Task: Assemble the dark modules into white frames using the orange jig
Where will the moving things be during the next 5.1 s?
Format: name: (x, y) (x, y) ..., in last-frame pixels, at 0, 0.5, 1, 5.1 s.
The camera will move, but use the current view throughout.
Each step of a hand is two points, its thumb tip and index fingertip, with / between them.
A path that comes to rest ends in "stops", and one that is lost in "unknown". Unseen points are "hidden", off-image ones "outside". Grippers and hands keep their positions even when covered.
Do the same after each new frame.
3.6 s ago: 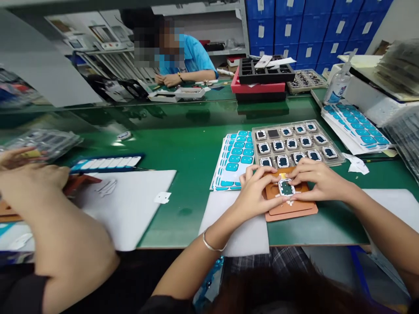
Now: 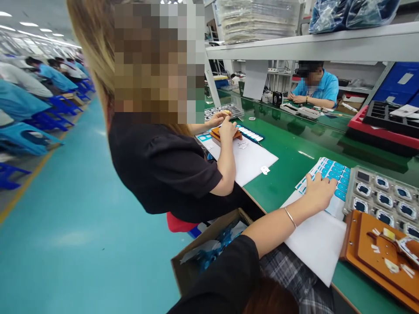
left hand: (324, 192)/(331, 187) (360, 208)/(360, 207) (375, 241)/(384, 257) (375, 275)/(383, 257)

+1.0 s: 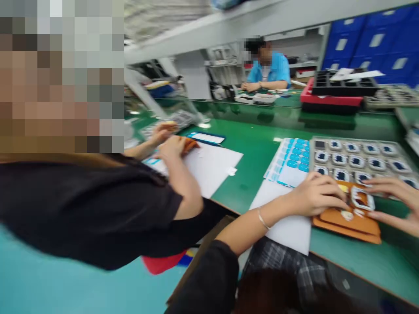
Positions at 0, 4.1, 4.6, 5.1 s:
left hand: (336, 200)/(347, 209) (341, 229)/(346, 210) (345, 218)/(349, 208) (352, 220)/(345, 189)

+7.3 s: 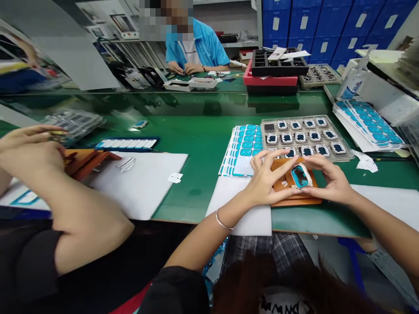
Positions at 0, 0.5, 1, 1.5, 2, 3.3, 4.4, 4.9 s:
white watch frame with dark module: (301, 176) (302, 179) (306, 180) (310, 181) (309, 183) (300, 182) (301, 186) (301, 186)
left hand: (301, 193)/(299, 159) (299, 189)/(298, 170) (300, 200)/(308, 195) (300, 190)/(300, 178) (302, 192)/(300, 176) (301, 197)/(308, 167) (300, 194)/(314, 171) (300, 195)/(314, 169)
right hand: (300, 189)/(301, 159) (302, 191)/(298, 169) (309, 195)/(303, 169) (319, 193)/(298, 172) (318, 192)/(295, 175) (306, 177)/(298, 169) (303, 178)/(298, 177) (303, 178)/(298, 176)

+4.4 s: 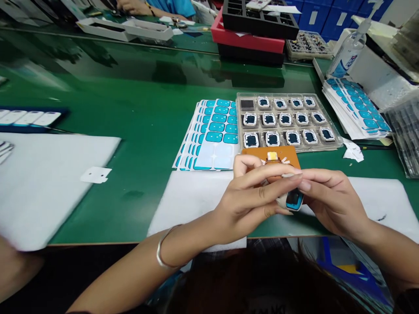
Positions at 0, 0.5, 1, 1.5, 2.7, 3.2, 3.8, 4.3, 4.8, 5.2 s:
white watch frame with dark module: (292, 197) (294, 197) (294, 196) (294, 198) (293, 193) (294, 196) (293, 202) (280, 194) (284, 199) (290, 199)
left hand: (289, 208)/(319, 178) (289, 209)/(321, 176) (288, 209)/(317, 173) (288, 206)/(317, 171) (287, 204)/(309, 161) (288, 206)/(311, 166) (281, 208)/(308, 161) (270, 185)/(296, 150) (281, 210)/(297, 175) (289, 214)/(303, 173)
right hand: (296, 183)/(287, 180) (295, 184)/(287, 178) (296, 181)/(287, 180) (295, 180)/(292, 184) (295, 184)/(282, 177) (297, 181)/(285, 179) (288, 209)/(287, 202) (299, 186)/(276, 213) (292, 190)/(275, 211) (295, 181)/(281, 201)

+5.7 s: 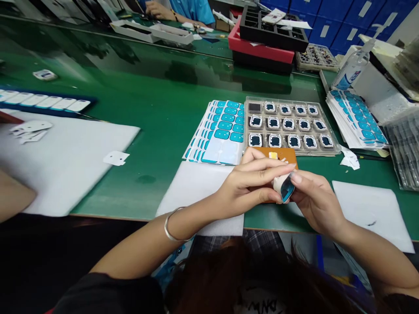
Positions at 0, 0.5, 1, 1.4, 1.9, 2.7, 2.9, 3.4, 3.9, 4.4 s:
white watch frame with dark module: (284, 187) (286, 188) (284, 176) (290, 144) (250, 100) (253, 102) (252, 90) (132, 98) (136, 93) (129, 89)
clear plastic tray of watch frames: (289, 126) (289, 126) (289, 126) (289, 126) (289, 126) (289, 117) (293, 107) (203, 107) (128, 126) (129, 127)
left hand: (284, 205)/(305, 166) (285, 209)/(304, 167) (271, 175)/(288, 144) (250, 141)/(263, 124) (230, 138)/(222, 123) (251, 135)/(251, 122) (237, 117)/(237, 110) (135, 111)/(155, 112) (90, 141)/(104, 142) (225, 146)/(224, 135)
right hand: (289, 173)/(282, 195) (289, 175)/(286, 196) (283, 187)/(278, 188) (285, 159)/(293, 161) (250, 105)/(256, 101) (333, 128)/(334, 128) (344, 119)/(338, 123) (316, 131)/(306, 125) (299, 147)/(290, 138) (306, 142)/(300, 140)

